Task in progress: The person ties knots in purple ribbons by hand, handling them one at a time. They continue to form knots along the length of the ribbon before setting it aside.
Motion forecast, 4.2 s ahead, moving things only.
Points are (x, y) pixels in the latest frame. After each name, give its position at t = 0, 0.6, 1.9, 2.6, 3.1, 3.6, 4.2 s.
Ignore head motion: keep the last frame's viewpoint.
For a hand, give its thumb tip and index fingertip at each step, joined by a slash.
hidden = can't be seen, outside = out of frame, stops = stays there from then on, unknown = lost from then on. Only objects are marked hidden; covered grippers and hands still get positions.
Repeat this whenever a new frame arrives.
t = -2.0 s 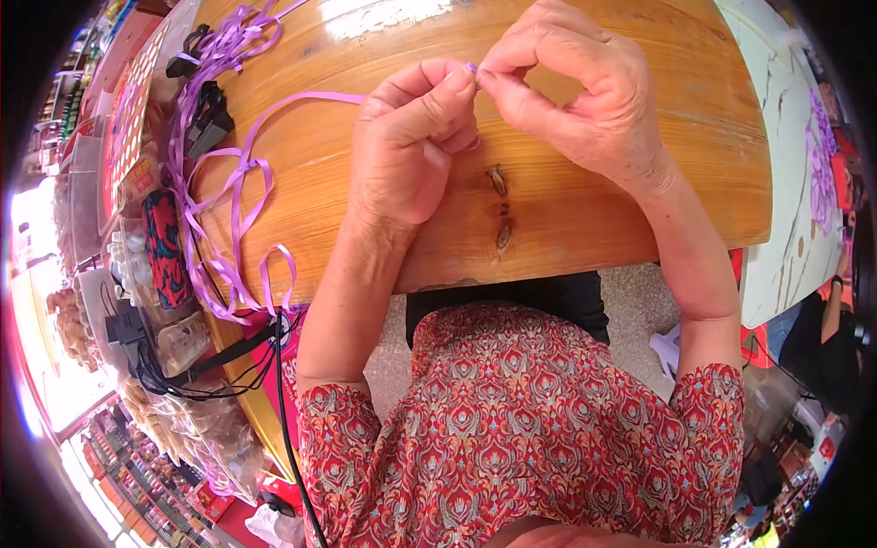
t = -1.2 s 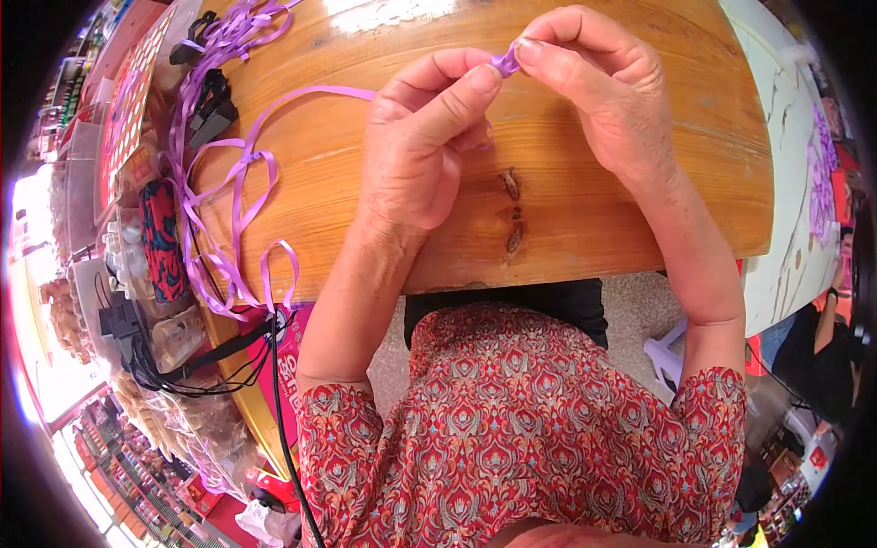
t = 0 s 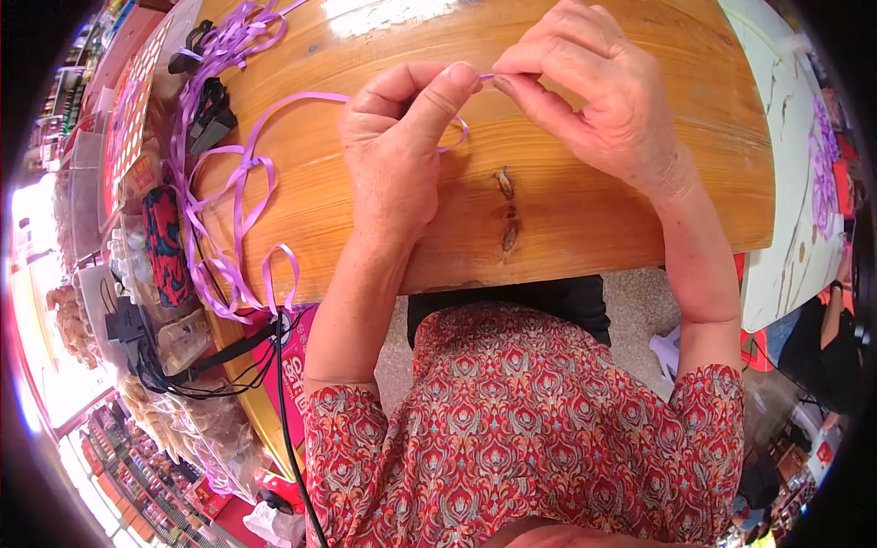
purple ribbon with clasp ends: (290, 99) (284, 99) (436, 10) (394, 92) (380, 80) (352, 96) (360, 89)
left hand: (469, 70)/(475, 77) (451, 65)/(457, 73) (176, 83)/(199, 74) (529, 36)/(522, 39) (515, 39)/(509, 10) (494, 36)/(493, 35) (512, 40)/(514, 30)
right hand: (521, 71)/(522, 57) (528, 63)/(518, 38) outside (574, 17)/(556, 8) (541, 45)/(521, 34) (570, 19)/(552, 0) (559, 35)/(543, 18)

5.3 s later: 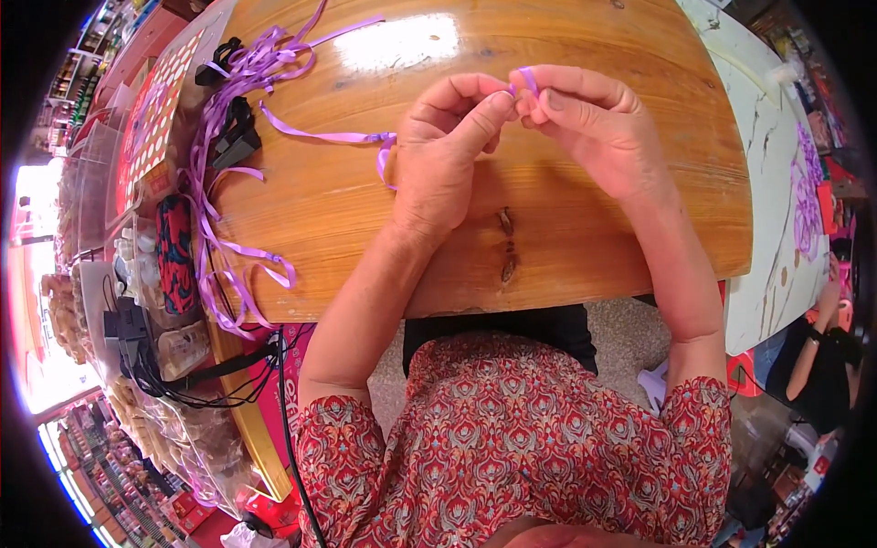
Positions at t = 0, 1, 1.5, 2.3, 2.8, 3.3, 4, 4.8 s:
purple ribbon with clasp ends: (386, 141) (392, 157) (391, 150) (391, 162) (400, 139) (394, 135) (393, 133) (382, 135)
left hand: (506, 98)/(505, 92) (504, 109)/(506, 98) (509, 111)/(512, 108) (513, 107)/(508, 102) (516, 112)/(515, 104) (501, 104)/(503, 94) (504, 109)/(508, 100) (506, 110)/(509, 107)
right hand: (560, 97)/(529, 76) (532, 111)/(518, 88) (539, 104)/(528, 83) (551, 106)/(558, 94) (542, 102)/(531, 97) (537, 99)/(536, 85) (534, 116)/(533, 100) (544, 105)/(531, 91)

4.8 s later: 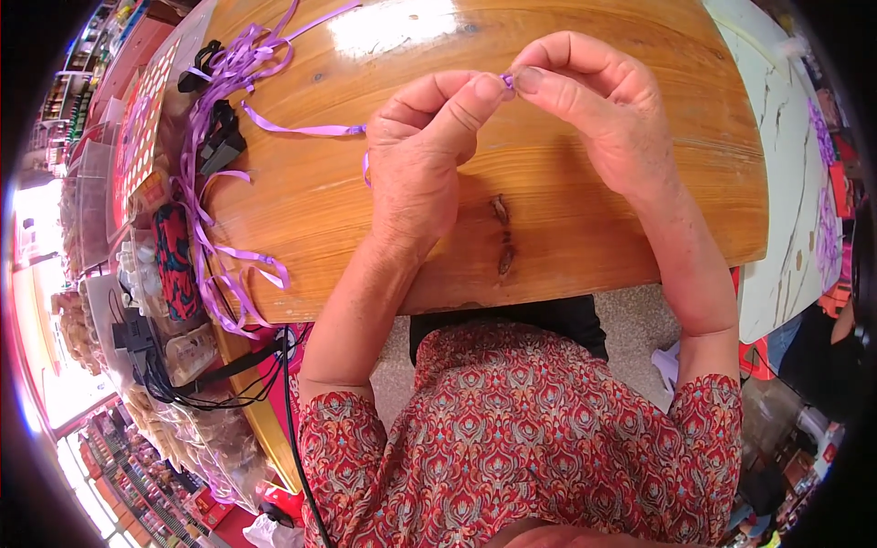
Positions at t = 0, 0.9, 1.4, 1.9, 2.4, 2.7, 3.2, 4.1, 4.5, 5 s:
purple ribbon with clasp ends: (354, 130) (333, 131) (330, 132) (474, 77) (471, 48) (467, 45) (445, 108) (432, 26) (421, 18) (415, 44)
left hand: (489, 90)/(493, 87) (463, 77)/(472, 84) (460, 69)/(473, 84) (497, 93)/(482, 75) (383, 107)/(382, 92) (365, 111)/(358, 92) (423, 117)/(409, 56) (290, 105)/(279, 74) (200, 166)/(193, 150) (196, 194)/(196, 186)
right hand: (532, 82)/(517, 67) (545, 85)/(552, 75) (528, 100)/(525, 70) (588, 41)/(583, 36) (713, 5)/outside (758, 24)/(753, 20) (487, 146)/(461, 77) (623, 23)/(624, 11) (696, 7)/outside (775, 43)/(764, 32)

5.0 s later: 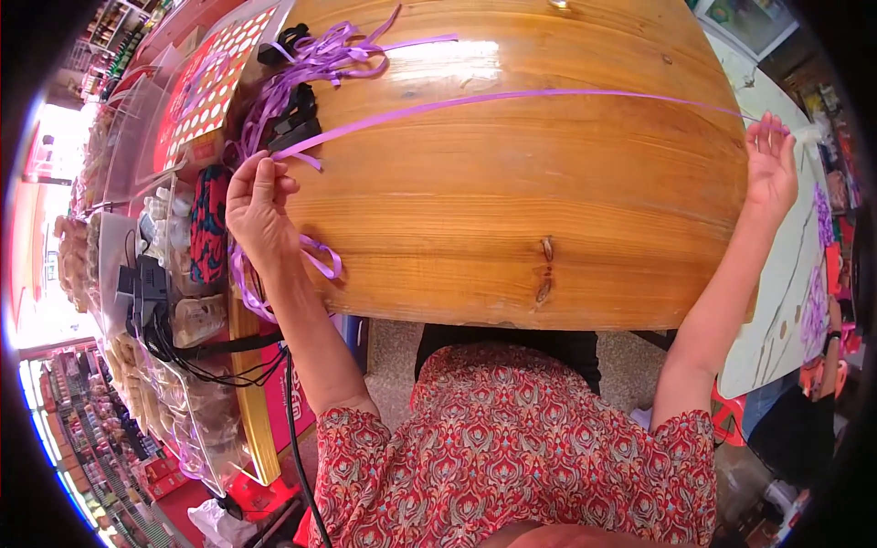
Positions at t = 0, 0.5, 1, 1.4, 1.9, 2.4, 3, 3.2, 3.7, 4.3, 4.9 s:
purple ribbon with clasp ends: (514, 95) (524, 125) (557, 181) (572, 176) (569, 157) (567, 155) (571, 160) (570, 161) (569, 151) stops
left hand: (264, 162)/(265, 155) (236, 154)/(257, 139) (493, 131)/(501, 112) (536, 158)/(540, 141) (553, 156)/(549, 146) (558, 160)/(558, 146) (560, 169)/(560, 158) (560, 171)/(561, 161) (563, 182)/(565, 172) (567, 184)/(567, 171) (563, 195)/(564, 185)
right hand: (789, 136)/(782, 126) (782, 131)/(778, 111) (628, 120)/(620, 91) (595, 157)/(587, 137) (588, 169)/(582, 145) (586, 169)/(579, 149) (587, 172)/(586, 152) (586, 174)/(585, 157) (586, 182)/(589, 168) (588, 180)/(590, 163) (588, 190)/(590, 172)

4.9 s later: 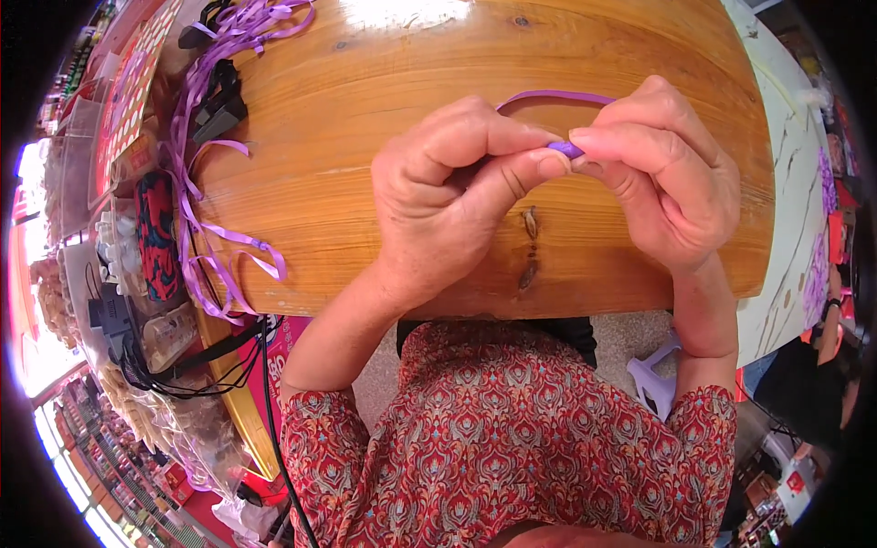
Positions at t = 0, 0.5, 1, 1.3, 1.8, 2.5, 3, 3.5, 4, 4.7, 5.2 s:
left hand: (548, 162)/(549, 149) (565, 181)/(555, 171) (564, 176)/(565, 175) (561, 146)/(571, 162) (557, 159)/(554, 145) (547, 178)/(543, 161) (551, 203)/(544, 185) (554, 169)/(557, 156) (547, 165)/(544, 143) (547, 162)/(532, 140) (544, 161)/(530, 146)
right hand: (585, 156)/(589, 132) (589, 178)/(597, 151) (589, 187)/(593, 150) (588, 172)/(585, 133) (591, 159)/(593, 121) (580, 173)/(584, 148) (578, 194)/(583, 169) (581, 162)/(584, 136) (585, 161)/(587, 132) (578, 167)/(589, 136) (571, 168)/(581, 141)

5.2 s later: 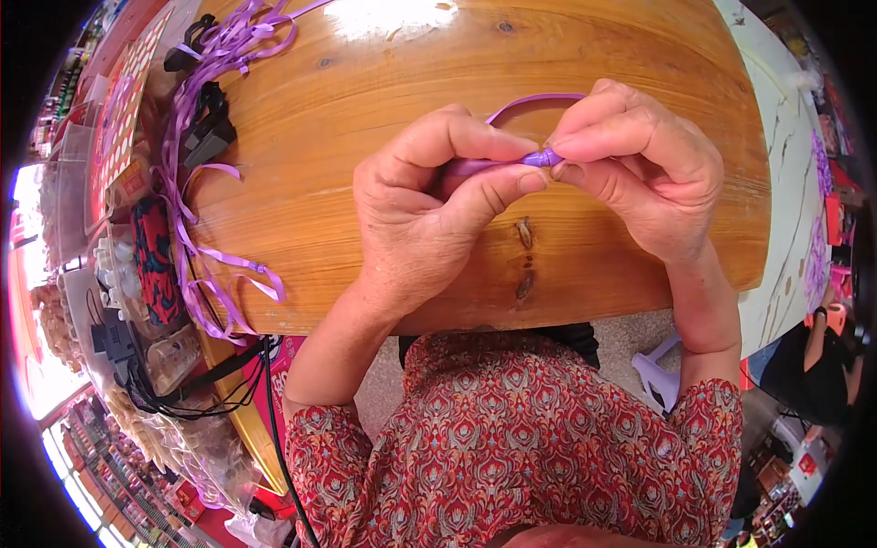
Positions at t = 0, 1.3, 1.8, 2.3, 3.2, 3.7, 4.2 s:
purple ribbon with clasp ends: (537, 97) (536, 98) (538, 97) (546, 101) (533, 102) (517, 112) (533, 103)
left hand: (533, 173)/(519, 159) (539, 177)/(528, 163) (536, 186)/(531, 166) (532, 208)/(537, 191) (525, 168)/(514, 143) (518, 159)/(515, 136) (521, 167)/(521, 157)
right hand: (562, 178)/(570, 152) (573, 178)/(566, 123) (572, 179)/(570, 136) (564, 213)/(573, 193) (560, 156)/(548, 110) (554, 150)/(541, 113) (549, 170)/(545, 133)

